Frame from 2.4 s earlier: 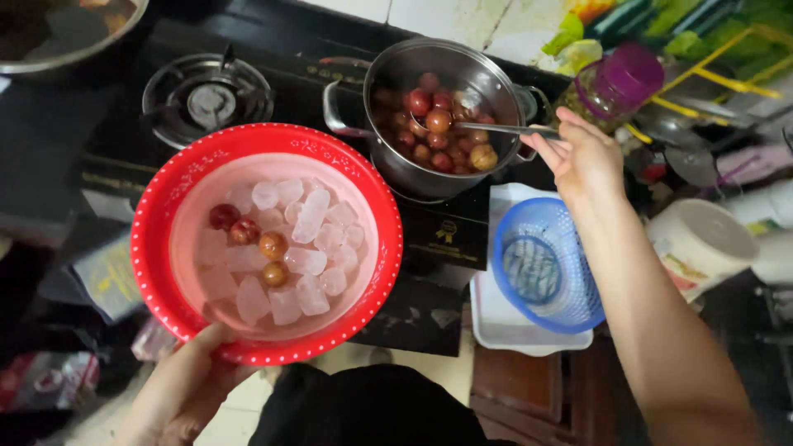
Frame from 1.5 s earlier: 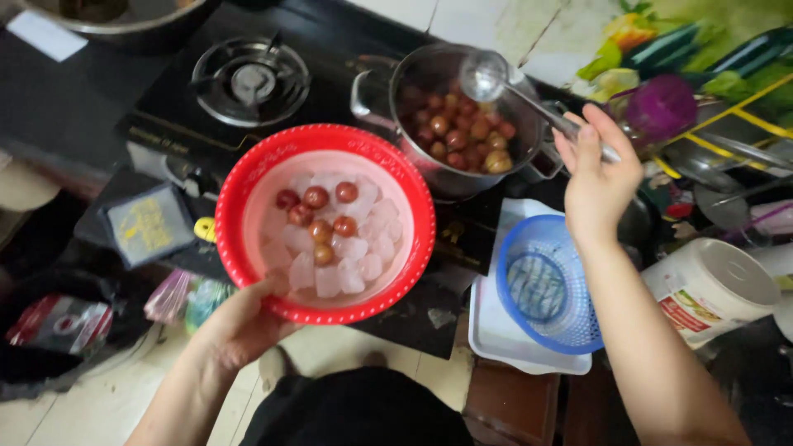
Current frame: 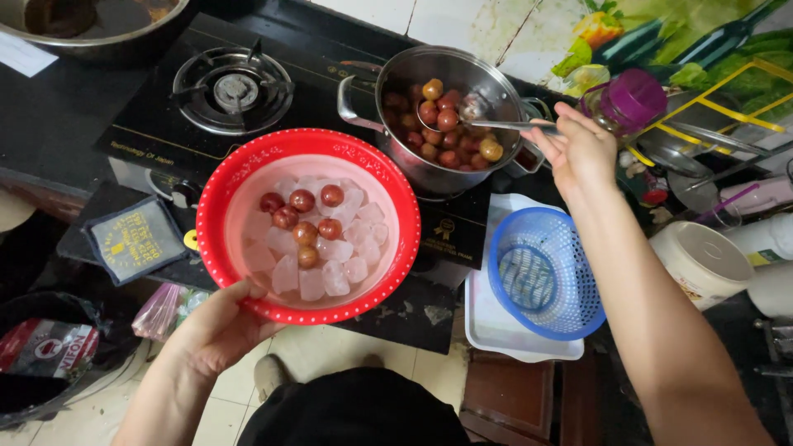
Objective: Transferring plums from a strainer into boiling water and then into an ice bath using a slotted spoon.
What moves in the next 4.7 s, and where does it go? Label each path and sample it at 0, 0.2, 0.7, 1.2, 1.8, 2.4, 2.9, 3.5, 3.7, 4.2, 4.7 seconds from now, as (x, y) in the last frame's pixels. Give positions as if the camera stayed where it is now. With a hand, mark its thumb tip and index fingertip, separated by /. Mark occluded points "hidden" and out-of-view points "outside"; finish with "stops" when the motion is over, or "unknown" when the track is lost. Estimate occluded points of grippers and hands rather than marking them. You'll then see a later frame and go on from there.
red plastic bowl: (309, 227) (310, 224) (306, 224) (303, 228) (302, 225) (304, 224) (304, 226) (306, 224) (302, 228) (296, 229) (291, 231)
metal slotted spoon: (493, 124) (472, 140) (441, 120) (502, 105) (491, 135) (497, 129) (484, 127) (450, 116) (505, 98) (511, 127) (490, 152)
left hand: (256, 287)/(275, 278) (257, 284)/(281, 275) (254, 285)/(278, 273) (250, 283)/(268, 279) (250, 284)/(268, 278) (249, 280)/(264, 276) (252, 283)/(273, 276) (254, 281)/(272, 273) (247, 283)/(269, 278) (239, 287)/(254, 282) (234, 291)/(252, 281)
right hand: (561, 120)/(557, 107) (551, 133)/(541, 120) (512, 156)/(501, 146) (528, 114)/(519, 105) (537, 109)/(527, 105) (574, 113)/(567, 107) (567, 109)/(557, 97) (514, 131)/(499, 117) (529, 116)/(523, 101) (542, 108)/(530, 99) (554, 131)/(543, 126)

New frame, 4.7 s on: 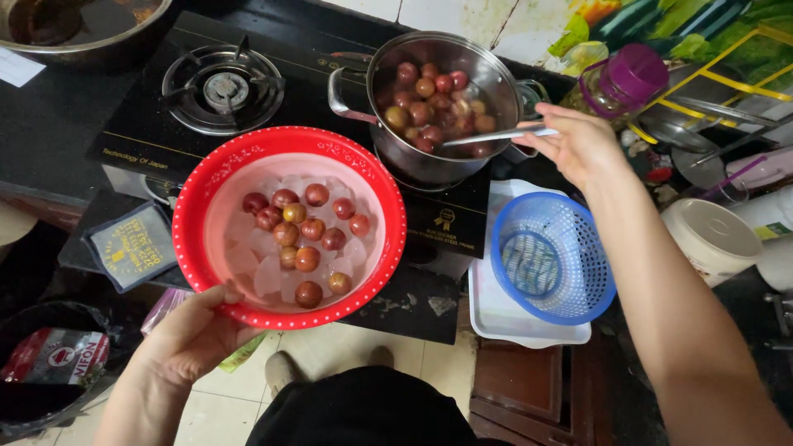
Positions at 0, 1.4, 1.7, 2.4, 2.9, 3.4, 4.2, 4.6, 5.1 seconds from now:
metal slotted spoon: (486, 138) (391, 105) (486, 62) (472, 122) (489, 111) (468, 114) (469, 65) (469, 84) (471, 122)
right hand: (550, 113)/(538, 108) (458, 152)/(443, 137) (514, 89)/(508, 71) (533, 106)/(527, 98) (567, 96)/(561, 90) (546, 96)/(535, 84) (507, 84)/(499, 71) (500, 90)/(492, 80) (533, 107)/(528, 98)

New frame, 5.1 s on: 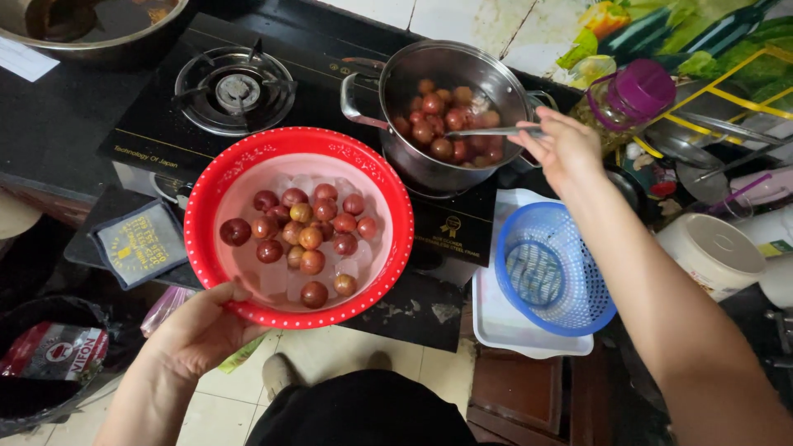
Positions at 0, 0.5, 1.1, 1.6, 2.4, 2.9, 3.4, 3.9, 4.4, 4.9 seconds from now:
metal slotted spoon: (481, 133) (497, 125) (385, 225) (482, 74) (495, 131) (508, 121) (431, 148) (493, 77) (533, 129) (501, 152)
left hand: (240, 284)/(256, 280) (245, 283)/(260, 279) (254, 279)/(280, 269) (241, 289)/(257, 289) (240, 288)/(258, 282) (244, 289)/(259, 287) (249, 285)/(266, 279) (246, 284)/(262, 277) (241, 289)/(259, 283) (242, 288)/(257, 287)
right hand: (543, 119)/(537, 111) (573, 112)/(567, 102) (436, 195)/(419, 186) (522, 111)/(513, 94) (556, 119)/(548, 110) (588, 110)/(586, 101) (490, 131)/(479, 117) (537, 111)/(528, 95) (565, 103)/(557, 90) (572, 124)/(558, 123)

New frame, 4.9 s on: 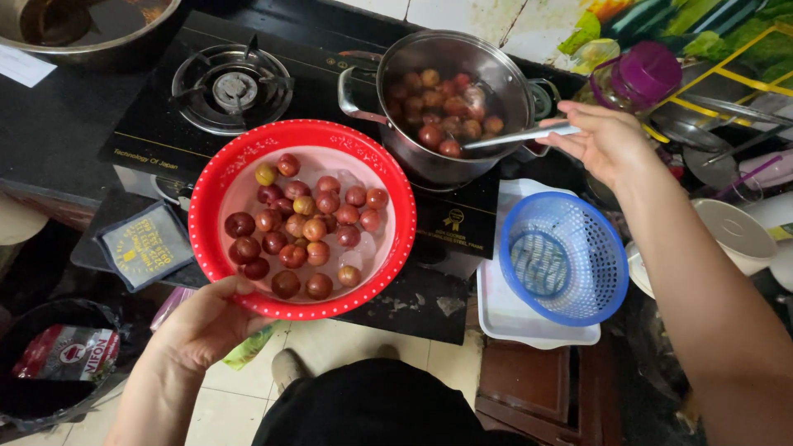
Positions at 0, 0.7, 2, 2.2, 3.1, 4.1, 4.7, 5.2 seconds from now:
metal slotted spoon: (502, 140) (499, 128) (496, 124) (490, 130) (491, 119) (486, 87) (476, 129) (493, 136)
right hand: (572, 109)/(558, 108) (578, 107)/(566, 96) (535, 111)/(527, 102) (536, 116)/(527, 106) (577, 103)/(567, 87) (515, 96)/(509, 82) (548, 107)/(541, 97) (574, 116)/(567, 104)

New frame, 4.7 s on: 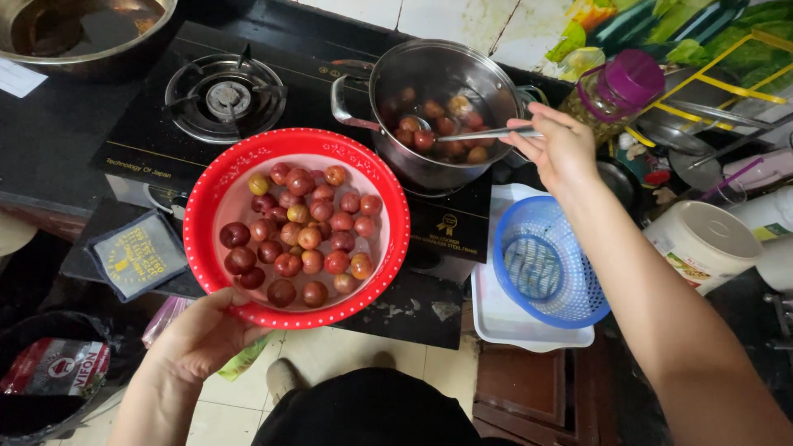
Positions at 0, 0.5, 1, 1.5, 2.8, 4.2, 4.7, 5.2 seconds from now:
red plastic bowl: (296, 228) (299, 228) (298, 222) (295, 223) (297, 224) (290, 215) (264, 281) hidden
metal slotted spoon: (468, 135) (484, 142) (485, 128) (399, 120) (474, 147) (481, 137) (538, 246) hidden
left hand: (245, 295)/(264, 286) (246, 293)/(261, 290) (247, 291)/(261, 287) (247, 290)/(268, 279) (248, 291)/(264, 286) (249, 290)/(260, 271) (230, 391)/(241, 361) unknown
right hand: (538, 114)/(530, 104) (563, 122)/(556, 110) (571, 112)/(561, 97) (474, 162)/(460, 138) (523, 130)/(513, 116) (552, 183)/(554, 162) (628, 248)/(607, 242) (525, 239)/(518, 232)

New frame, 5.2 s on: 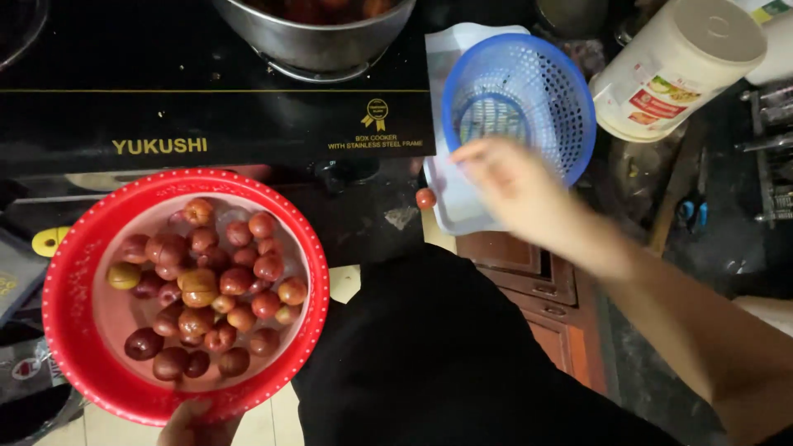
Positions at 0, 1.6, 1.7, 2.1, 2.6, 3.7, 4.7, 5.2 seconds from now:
red plastic bowl: hidden hidden hidden (149, 222) (145, 217) (140, 210) stops
metal slotted spoon: hidden outside outside outside outside (336, 81) outside (361, 54)
right hand: (476, 173)/(467, 161) outside outside outside outside (444, 67)/(413, 52) outside (417, 24)/(396, 24)

